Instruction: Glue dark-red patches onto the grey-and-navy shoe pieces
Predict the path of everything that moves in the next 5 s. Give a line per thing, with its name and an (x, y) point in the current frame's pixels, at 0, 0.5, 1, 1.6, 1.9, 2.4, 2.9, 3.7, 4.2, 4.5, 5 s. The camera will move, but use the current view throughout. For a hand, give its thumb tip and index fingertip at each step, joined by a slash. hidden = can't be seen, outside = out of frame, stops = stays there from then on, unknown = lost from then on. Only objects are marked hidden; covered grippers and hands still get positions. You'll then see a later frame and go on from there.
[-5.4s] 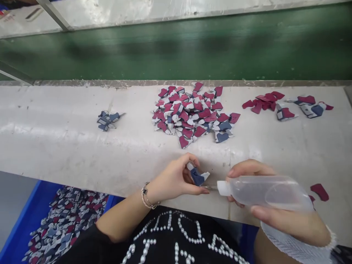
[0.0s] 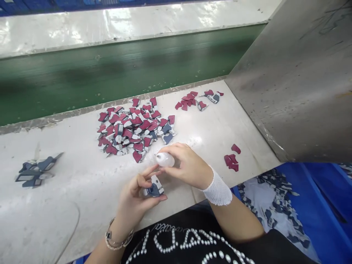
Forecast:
grey-and-navy shoe piece: (155, 188) (160, 182) (158, 189) (163, 190) (164, 193) (164, 196) (166, 195) (168, 194) (167, 198) stops
dark-red patch: (230, 161) (230, 161) (188, 182) (159, 202) (158, 203) (155, 207) (157, 204) (159, 203) (158, 207) stops
left hand: (164, 195)/(147, 191) (166, 189)/(156, 182) (168, 198)/(155, 189) (170, 197)/(161, 194) (173, 202)/(164, 196) (172, 205)/(163, 199) (172, 208)/(164, 198) (167, 207)/(168, 191) (166, 213)/(168, 196) (165, 215)/(167, 197) (165, 211)/(168, 195)
right hand: (160, 166)/(156, 156) (223, 160)/(228, 159) (193, 181)/(193, 178) (168, 191)/(173, 198) (167, 191)/(177, 197) (167, 202)/(165, 193) (170, 199)/(162, 187) (171, 201)/(165, 191) (171, 208)/(164, 200) (170, 210)/(163, 201) (170, 207)/(161, 196)

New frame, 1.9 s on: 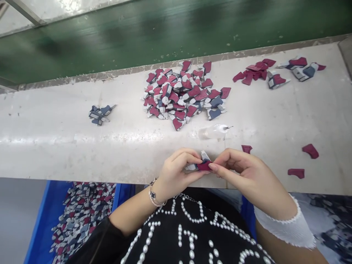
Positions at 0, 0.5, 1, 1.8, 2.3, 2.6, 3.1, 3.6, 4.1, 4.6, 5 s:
grey-and-navy shoe piece: (202, 163) (204, 166) (207, 165) (210, 164) (207, 168) (206, 169) (206, 167) (210, 165) (211, 164) (212, 169) (206, 169)
dark-red patch: (204, 166) (203, 168) (207, 166) (210, 166) (207, 170) (205, 171) (207, 170) (209, 166) (211, 170) (207, 173) (204, 175)
left hand: (211, 174)/(203, 165) (211, 176)/(203, 167) (211, 178)/(205, 166) (204, 176)/(215, 161) (203, 180)/(213, 165) (202, 182)/(212, 166) (201, 179)/(211, 165) (211, 179)/(217, 158) (205, 176)/(217, 166) (208, 182)/(211, 174) (203, 178)/(203, 162)
right hand: (209, 162)/(215, 172) (208, 171)/(204, 163) (211, 169)/(203, 156) (213, 172)/(204, 162) (210, 178)/(202, 169) (209, 180)/(201, 169) (209, 177)/(199, 164) (211, 170)/(203, 158) (213, 168)/(209, 167) (212, 169)/(211, 173) (208, 174)/(204, 174)

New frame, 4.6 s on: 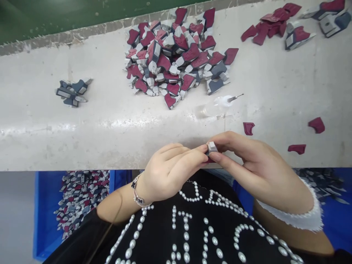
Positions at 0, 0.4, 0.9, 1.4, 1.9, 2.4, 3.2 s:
grey-and-navy shoe piece: (211, 150) (204, 151) (200, 160) (206, 174) (207, 188) (203, 183) (148, 67)
left hand: (206, 164)/(210, 156) (200, 161)/(200, 144) (201, 166)/(198, 159) (199, 178)/(202, 172) (204, 187)/(202, 186) (204, 189)/(200, 181) (161, 62)/(158, 67)
right hand: (211, 150)/(209, 155) (205, 156)/(201, 157) (204, 162)/(206, 169) (204, 176)/(219, 186) (205, 188)/(229, 205) (194, 189)/(222, 194) unknown

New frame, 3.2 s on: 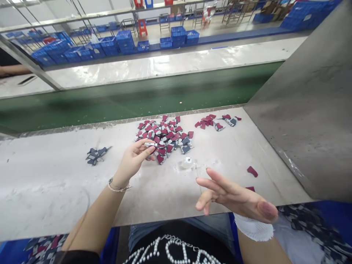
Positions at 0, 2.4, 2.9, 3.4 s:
translucent glue bottle: (187, 164) (187, 164) (187, 164) (203, 168)

